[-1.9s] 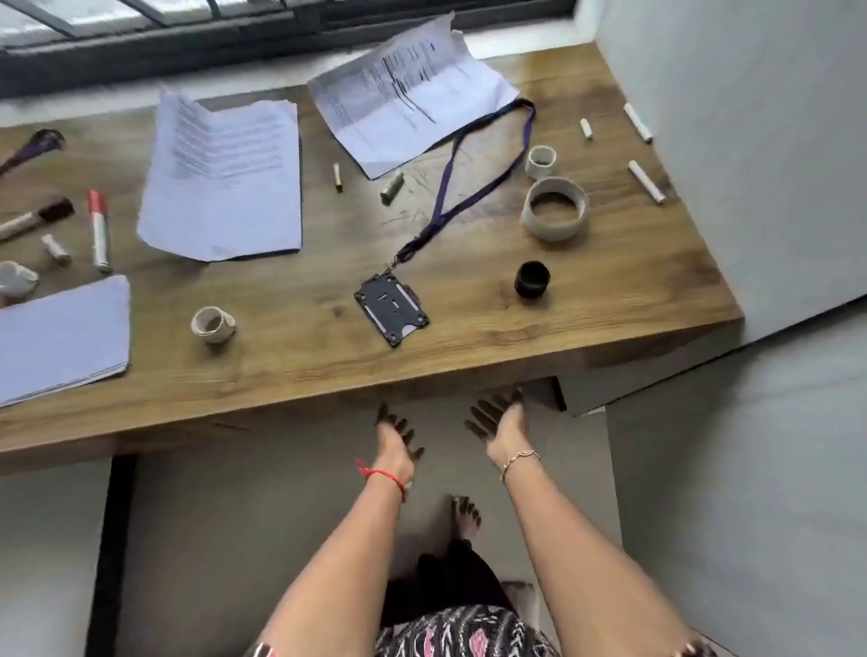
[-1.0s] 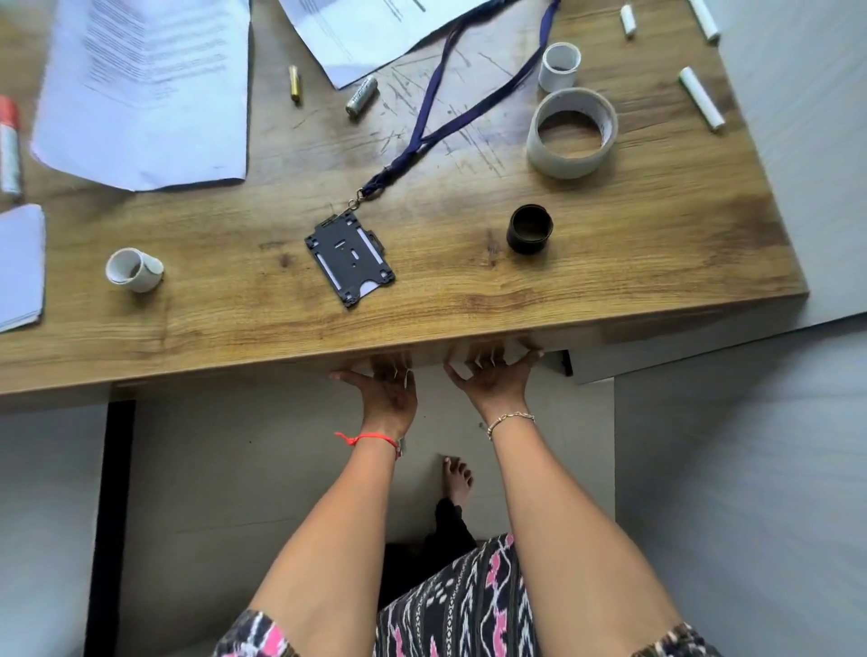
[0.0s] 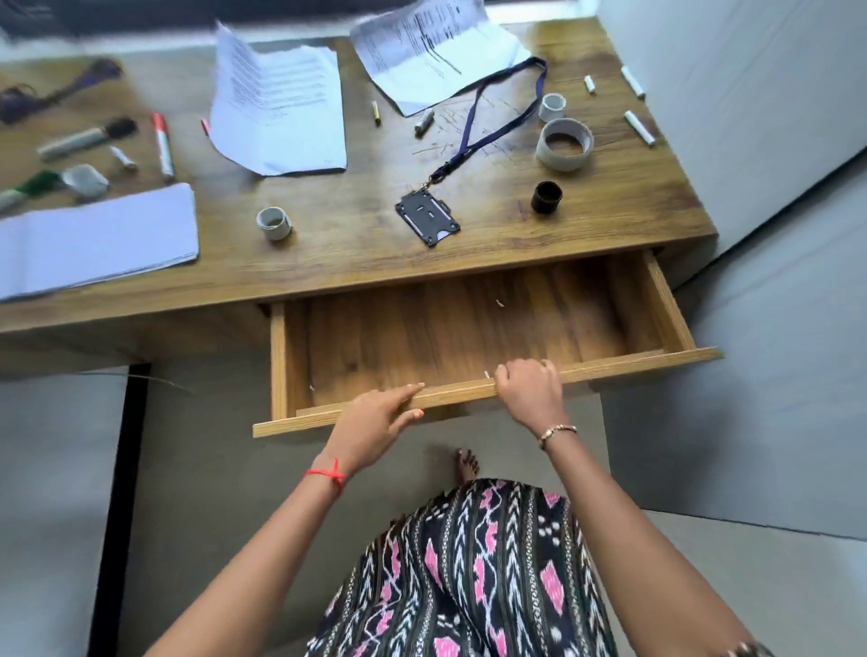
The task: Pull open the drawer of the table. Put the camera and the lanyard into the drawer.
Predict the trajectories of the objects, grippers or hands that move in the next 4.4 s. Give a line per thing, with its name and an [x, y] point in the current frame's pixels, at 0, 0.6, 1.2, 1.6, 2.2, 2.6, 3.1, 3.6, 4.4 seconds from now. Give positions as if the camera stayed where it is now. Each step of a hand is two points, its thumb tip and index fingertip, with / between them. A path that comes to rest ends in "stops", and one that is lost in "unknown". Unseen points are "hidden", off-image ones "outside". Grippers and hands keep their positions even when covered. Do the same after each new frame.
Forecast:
wooden drawer: [474, 339] [485, 382] [493, 402] [498, 417] [496, 419] [505, 419] stops
left hand: [425, 410]/[423, 381] [451, 515]/[444, 474] [468, 566]/[453, 502] [477, 606]/[459, 525] [487, 633]/[464, 542] [459, 585]/[439, 514] [243, 475]/[245, 422] [14, 410]/[11, 364] outside
right hand: [503, 364]/[506, 383] [520, 448]/[531, 484] [547, 504]/[546, 530] [555, 536]/[557, 560] [545, 539]/[556, 576] [510, 502]/[534, 542] [314, 399]/[334, 421] [120, 358]/[155, 366] [51, 157]/[78, 164]

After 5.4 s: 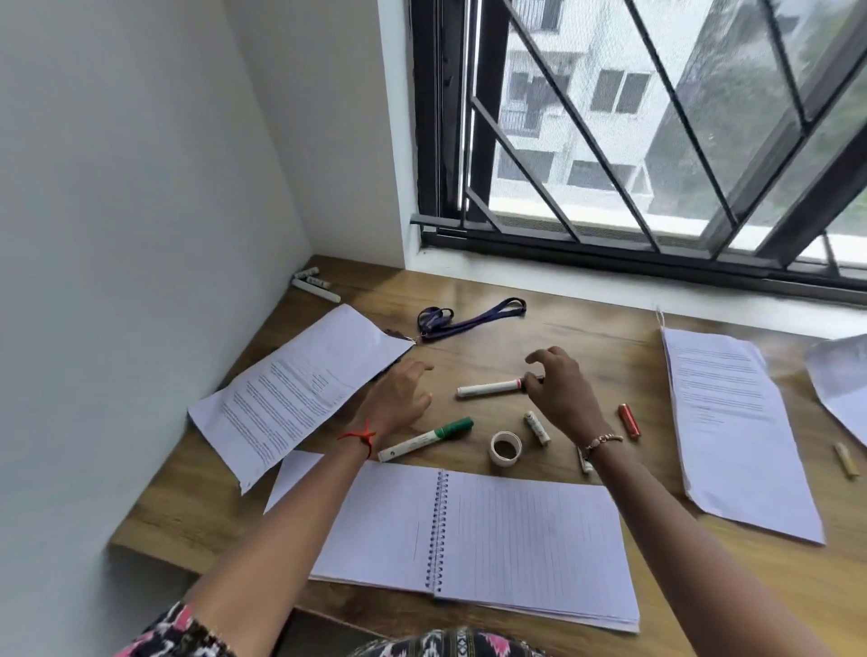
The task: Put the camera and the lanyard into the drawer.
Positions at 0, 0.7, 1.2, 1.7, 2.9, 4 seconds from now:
black badge holder with blue lanyard: [402, 344] [391, 349] [394, 348] [422, 293] [464, 224] [476, 269]
printed paper sheet: [298, 390] [280, 385] [276, 374] [276, 381] stops
left hand: [431, 391]/[433, 362] [384, 364]/[373, 330] [391, 365]/[378, 333] [409, 291]/[420, 286] [450, 225]/[462, 217] [482, 268]/[479, 260]
right hand: [528, 374]/[527, 361] [460, 353]/[455, 339] [425, 339]/[418, 336] [441, 276]/[432, 277] [490, 307]/[478, 321] [496, 256]/[483, 245]

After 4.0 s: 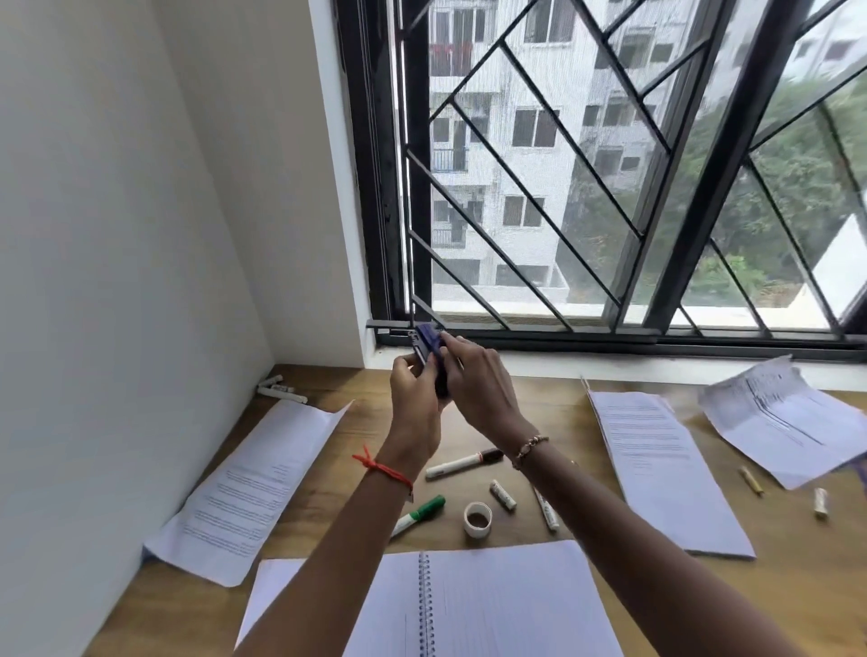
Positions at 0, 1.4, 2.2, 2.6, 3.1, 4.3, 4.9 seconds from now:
black badge holder with blue lanyard: [431, 355] [446, 363] [453, 373] [473, 387] [493, 442] outside outside
left hand: [435, 353]/[432, 347] [445, 368]/[442, 361] [447, 371]/[447, 366] [462, 391]/[465, 382] [483, 444]/[488, 428] outside outside
right hand: [445, 342]/[434, 336] [445, 353]/[442, 349] [442, 337]/[434, 329] [467, 329]/[465, 328] [517, 449]/[515, 441] outside outside

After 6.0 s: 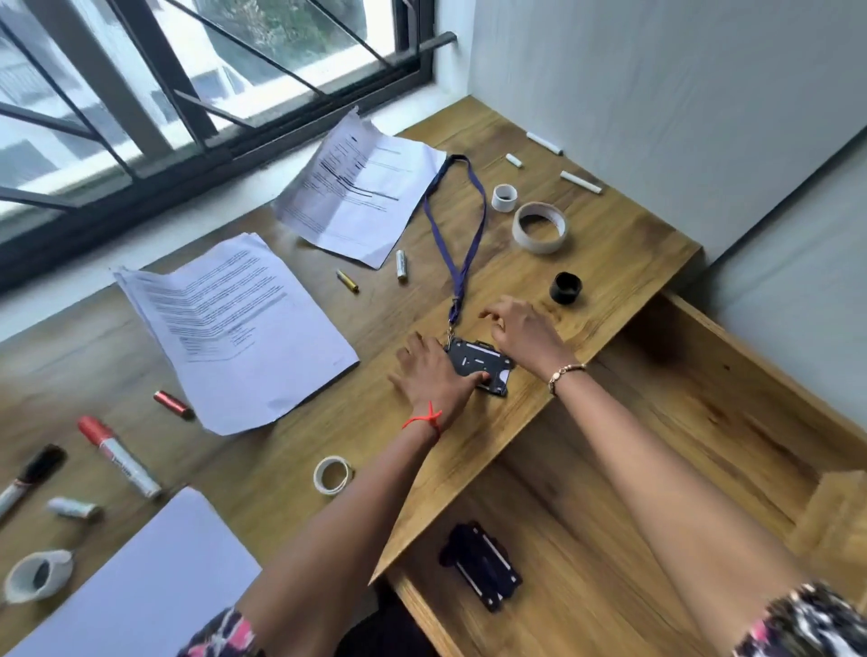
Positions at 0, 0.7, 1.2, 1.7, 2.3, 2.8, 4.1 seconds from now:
black badge holder with blue lanyard: [478, 366] [443, 326] [386, 248] [407, 263] [417, 309] [407, 294] [396, 333]
left hand: [490, 374]/[433, 344] [435, 328]/[426, 288] [372, 248]/[354, 207] [399, 261]/[384, 206] [404, 306]/[417, 247] [389, 302]/[376, 253] [397, 334]/[388, 294]
right hand: [496, 322]/[481, 315] [455, 288]/[449, 286] [424, 285]/[410, 297] [419, 266]/[405, 256] [417, 255]/[416, 238] [425, 294]/[414, 321] [401, 295]/[409, 290]

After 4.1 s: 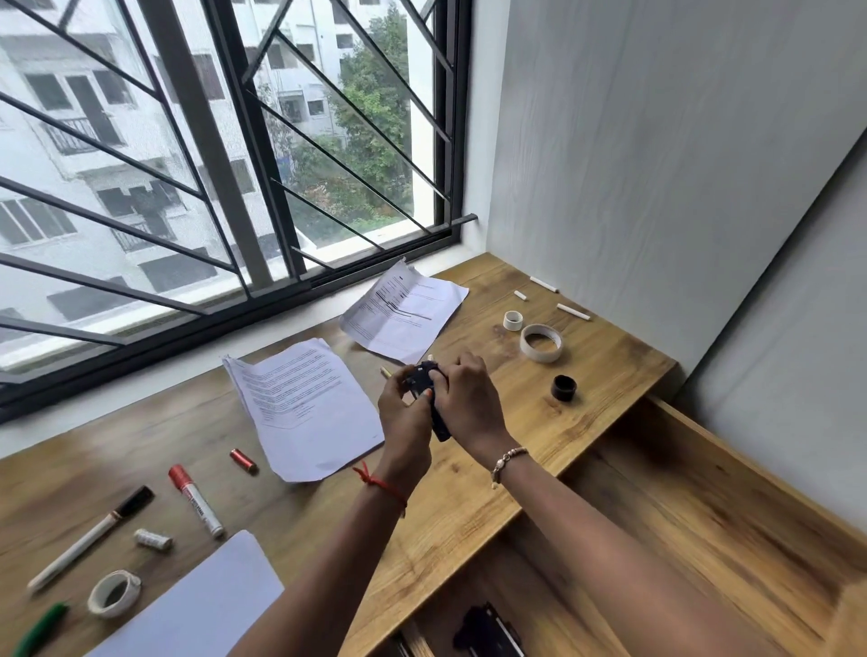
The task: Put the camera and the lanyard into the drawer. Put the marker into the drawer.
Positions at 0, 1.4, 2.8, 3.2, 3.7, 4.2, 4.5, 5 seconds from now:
black badge holder with blue lanyard: [429, 396] [507, 475] outside outside outside hidden hidden hidden
left hand: [430, 396]/[425, 368] [493, 471]/[488, 448] outside [464, 626]/[483, 612] [241, 642]/[262, 629] outside outside outside
right hand: [435, 366]/[440, 366] [523, 475]/[518, 464] outside [520, 590]/[504, 583] [353, 584]/[338, 590] outside outside [141, 560]/[133, 562]

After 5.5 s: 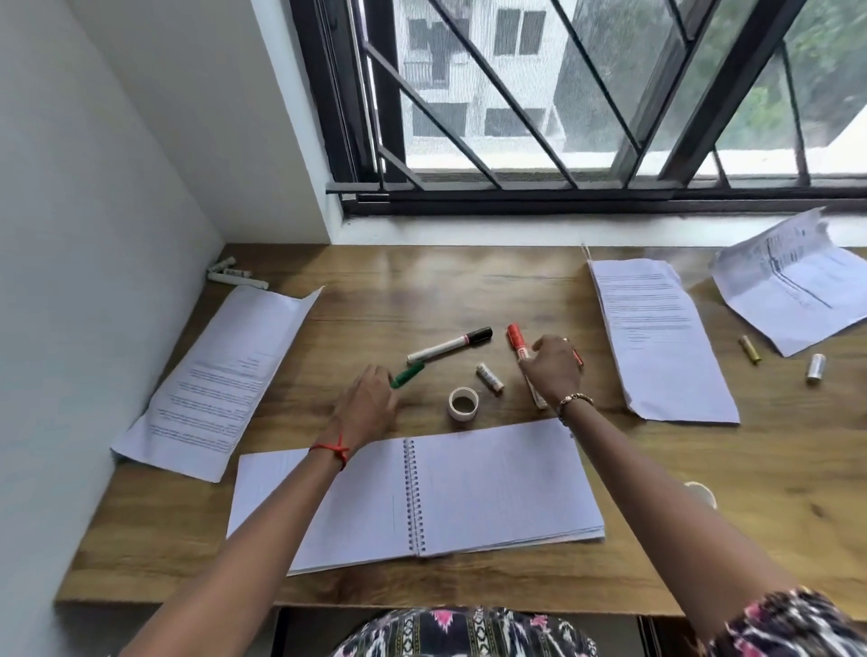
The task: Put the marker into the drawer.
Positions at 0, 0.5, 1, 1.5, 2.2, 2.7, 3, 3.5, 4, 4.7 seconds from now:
green-capped marker: [397, 381] [442, 344] [424, 326] [345, 350] [198, 337] [209, 333] [216, 335] [216, 328] [253, 364] [490, 579]
black-capped marker: [450, 345] [459, 342] [438, 305] [339, 306] [181, 296] [191, 291] [196, 294] [185, 291] [221, 324] [488, 543]
red-capped marker: [526, 366] [531, 357] [461, 315] [359, 320] [208, 308] [217, 306] [220, 307] [215, 299] [258, 333] [516, 548]
white marker stick: [238, 280] [238, 280] [238, 280] [238, 280] [238, 280] [236, 278] [239, 281] [217, 281] [267, 326] [535, 549]
left hand: [394, 385]/[389, 385] [444, 358]/[438, 337] [436, 315]/[447, 318] [361, 326]/[355, 316] [203, 319]/[203, 311] [208, 312]/[207, 305] [214, 313]/[212, 305] [216, 308]/[208, 295] [266, 345]/[261, 336] [548, 594]/[537, 572]
right hand: [527, 356]/[537, 349] [525, 352]/[537, 358] [461, 319]/[459, 317] [362, 315]/[355, 316] [247, 272]/[256, 288] [259, 272]/[259, 277] [258, 279]/[257, 275] [233, 298]/[237, 304] [280, 358]/[286, 356] [556, 607]/[552, 545]

